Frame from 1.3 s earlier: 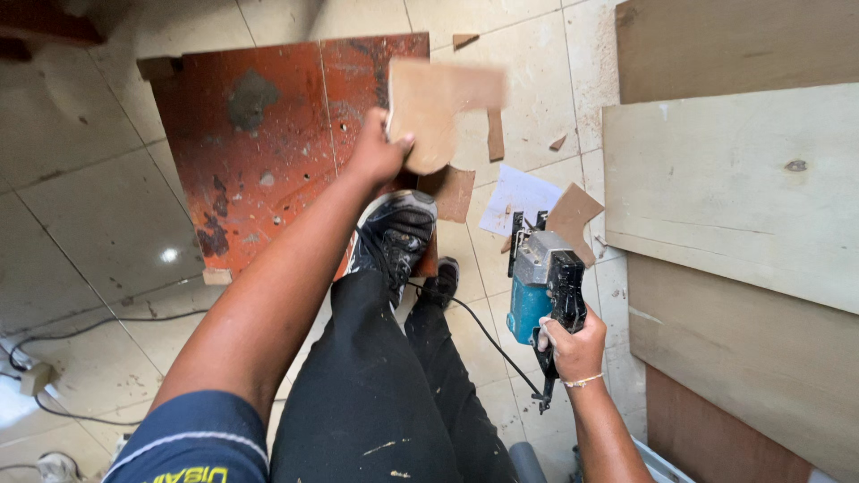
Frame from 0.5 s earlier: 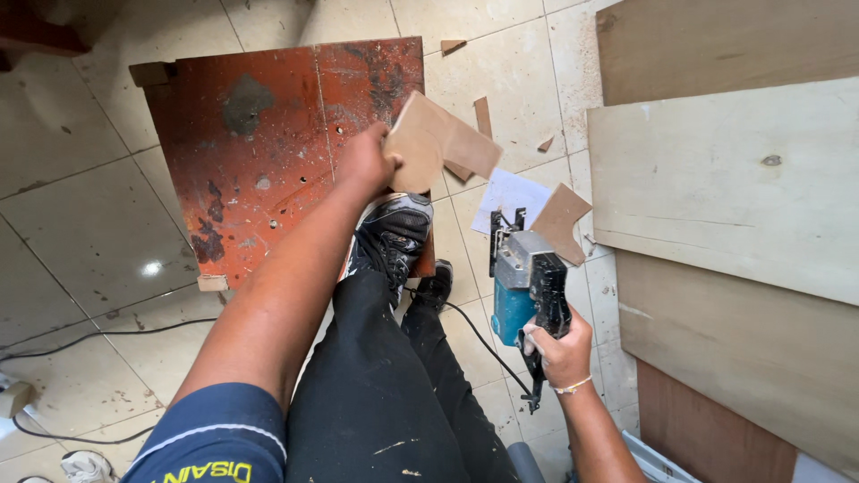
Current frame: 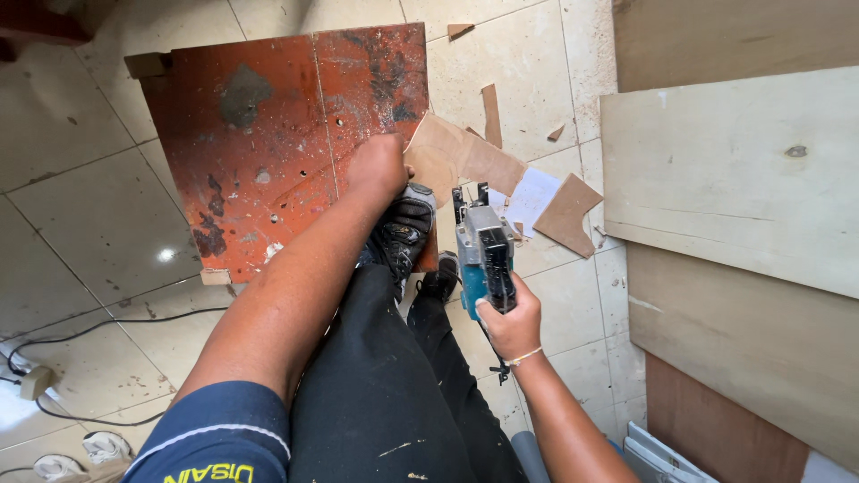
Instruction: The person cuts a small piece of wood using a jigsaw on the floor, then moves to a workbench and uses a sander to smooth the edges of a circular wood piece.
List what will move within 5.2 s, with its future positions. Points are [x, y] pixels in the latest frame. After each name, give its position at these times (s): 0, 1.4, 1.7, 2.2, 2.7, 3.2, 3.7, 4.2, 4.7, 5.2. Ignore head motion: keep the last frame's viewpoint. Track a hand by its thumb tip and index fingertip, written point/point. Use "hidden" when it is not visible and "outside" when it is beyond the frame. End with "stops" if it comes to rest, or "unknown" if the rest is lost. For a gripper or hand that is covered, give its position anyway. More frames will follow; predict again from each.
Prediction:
teal and silver jigsaw: [485, 251] [482, 248] [478, 245] [469, 244] [469, 242] [470, 240] [470, 239] [469, 235] [472, 237] [476, 232]
small rounded plywood piece: [440, 158] [466, 169] [466, 168] [466, 163] stops
left hand: [410, 171]/[401, 156] [434, 162]/[436, 154] [435, 178]/[433, 155] [434, 175]/[433, 153] [426, 172]/[432, 153] [423, 170]/[428, 151] [424, 169]/[428, 151] [428, 167]/[430, 153] [428, 170]/[430, 154] [421, 169]/[419, 164]
right hand: [481, 298]/[488, 290] [479, 295]/[485, 285] [473, 294]/[480, 286] [457, 287]/[460, 276] [461, 286]/[464, 270] [457, 285]/[460, 274] [460, 281]/[464, 269] [456, 281]/[458, 273] [463, 284]/[465, 266] [464, 279]/[467, 269]

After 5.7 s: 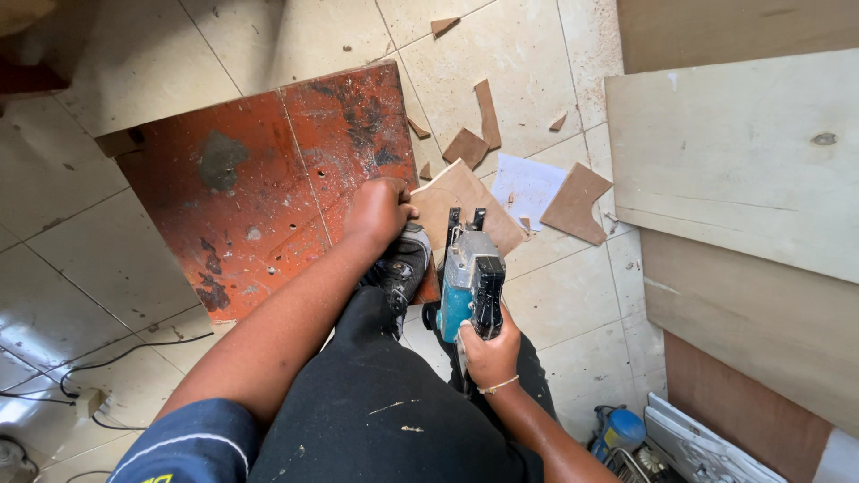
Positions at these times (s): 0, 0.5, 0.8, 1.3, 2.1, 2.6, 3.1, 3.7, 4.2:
teal and silver jigsaw: [472, 275] [473, 274] [475, 273] [476, 271] [480, 268] [483, 264] [485, 262] [492, 257] [491, 253]
right hand: [468, 321]/[469, 310] [470, 321]/[471, 308] [468, 321]/[468, 310] [474, 319]/[475, 310] [483, 318]/[486, 310] [487, 314]/[489, 304] [492, 313]/[493, 301] [504, 308]/[505, 298] [506, 305]/[509, 297]

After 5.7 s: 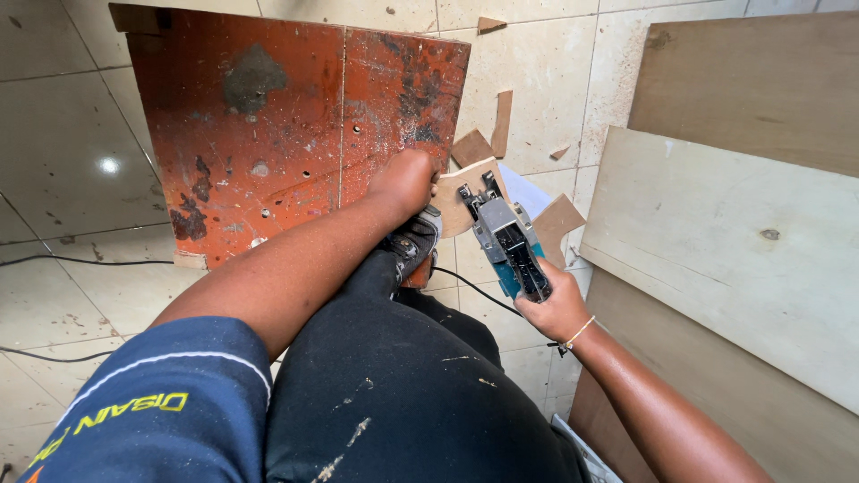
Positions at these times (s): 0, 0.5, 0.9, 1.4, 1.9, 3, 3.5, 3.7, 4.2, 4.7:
teal and silver jigsaw: [506, 240] [504, 236] [505, 234] [504, 232] [501, 230] [496, 224] [496, 216] [512, 232] [560, 323] [514, 349]
left hand: [432, 191]/[436, 191] [434, 190]/[435, 187] [433, 189]/[436, 187] [432, 190]/[436, 190] [432, 189]/[436, 189] [431, 189]/[434, 188] [432, 190]/[435, 187] [434, 195]/[440, 178] [442, 197]/[444, 178] [435, 178]/[441, 163]
right hand: [522, 295]/[526, 288] [518, 287]/[522, 282] [518, 289]/[523, 282] [516, 283]/[521, 275] [512, 280]/[517, 276] [507, 276]/[514, 273] [503, 264]/[512, 264] [512, 280]/[522, 280] [553, 360]/[555, 369] [507, 385]/[511, 390]

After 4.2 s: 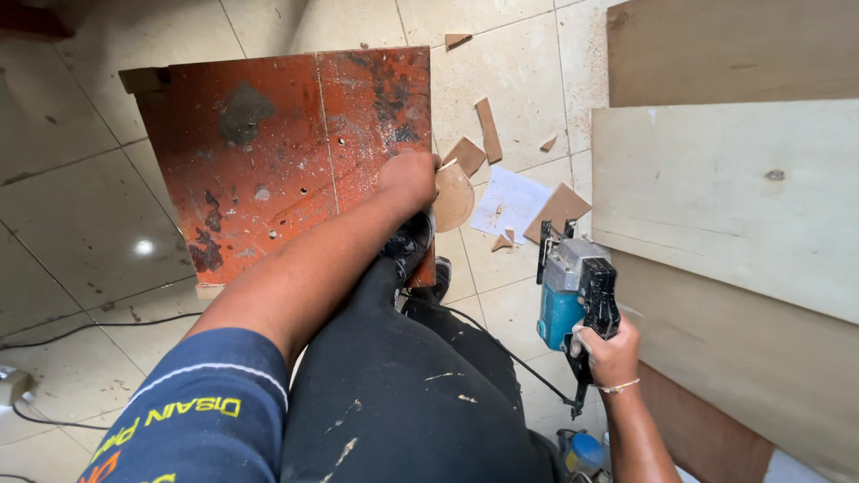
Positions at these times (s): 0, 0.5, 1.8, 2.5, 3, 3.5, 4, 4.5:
teal and silver jigsaw: [574, 287] [533, 321] [512, 303] [491, 276] [474, 273] [476, 269] [487, 275] [484, 262]
small rounded plywood piece: [450, 199] [442, 179] [444, 186] [448, 192] stops
left hand: [438, 190]/[437, 173] [426, 169]/[429, 155] [426, 186]/[406, 169] [422, 198]/[436, 170] [427, 191]/[434, 164] [429, 179]/[438, 175] [429, 183]/[431, 170] [432, 191]/[431, 168]
right hand: [574, 325]/[578, 333] [533, 360]/[538, 363] [507, 345]/[514, 344] [489, 323]/[493, 318] [467, 321]/[474, 316] [469, 317]/[476, 310] [482, 324]/[487, 316] [478, 312]/[482, 296]

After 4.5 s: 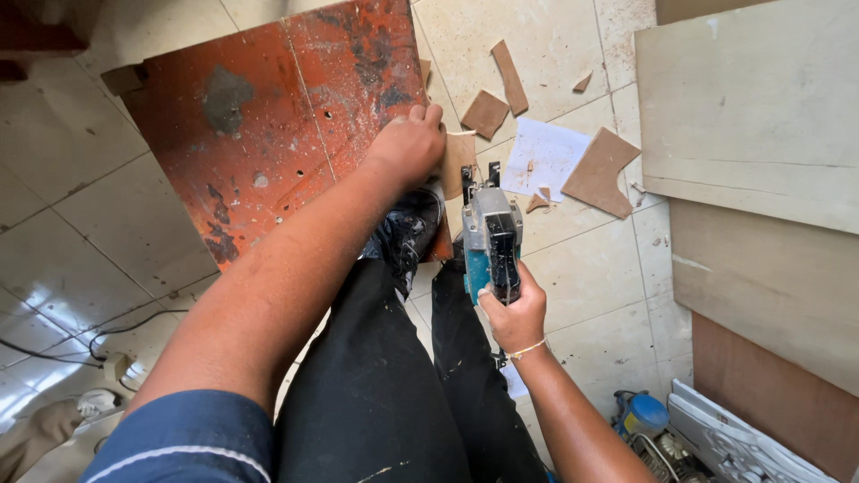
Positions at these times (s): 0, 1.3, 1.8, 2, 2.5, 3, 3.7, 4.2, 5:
left hand: [433, 160]/[430, 135] [445, 180]/[447, 154] [443, 179]/[447, 155] [445, 161]/[446, 161] [439, 142]/[439, 148] [437, 133]/[438, 140] stops

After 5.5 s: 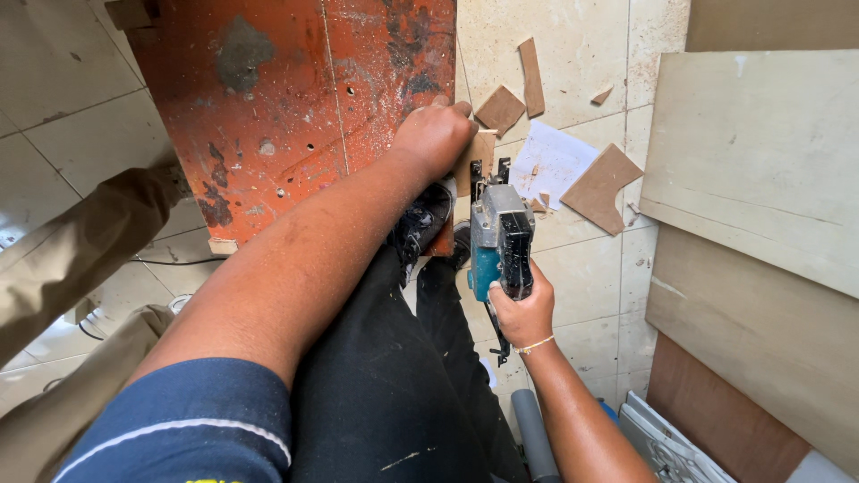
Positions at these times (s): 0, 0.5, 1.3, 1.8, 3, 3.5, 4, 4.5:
left hand: [459, 127]/[458, 139] [457, 129]/[457, 138] [460, 130]/[456, 138] [458, 130]/[457, 140] [456, 132]/[458, 138] [458, 134]/[460, 140] [458, 133]/[461, 137] [451, 127]/[467, 117]

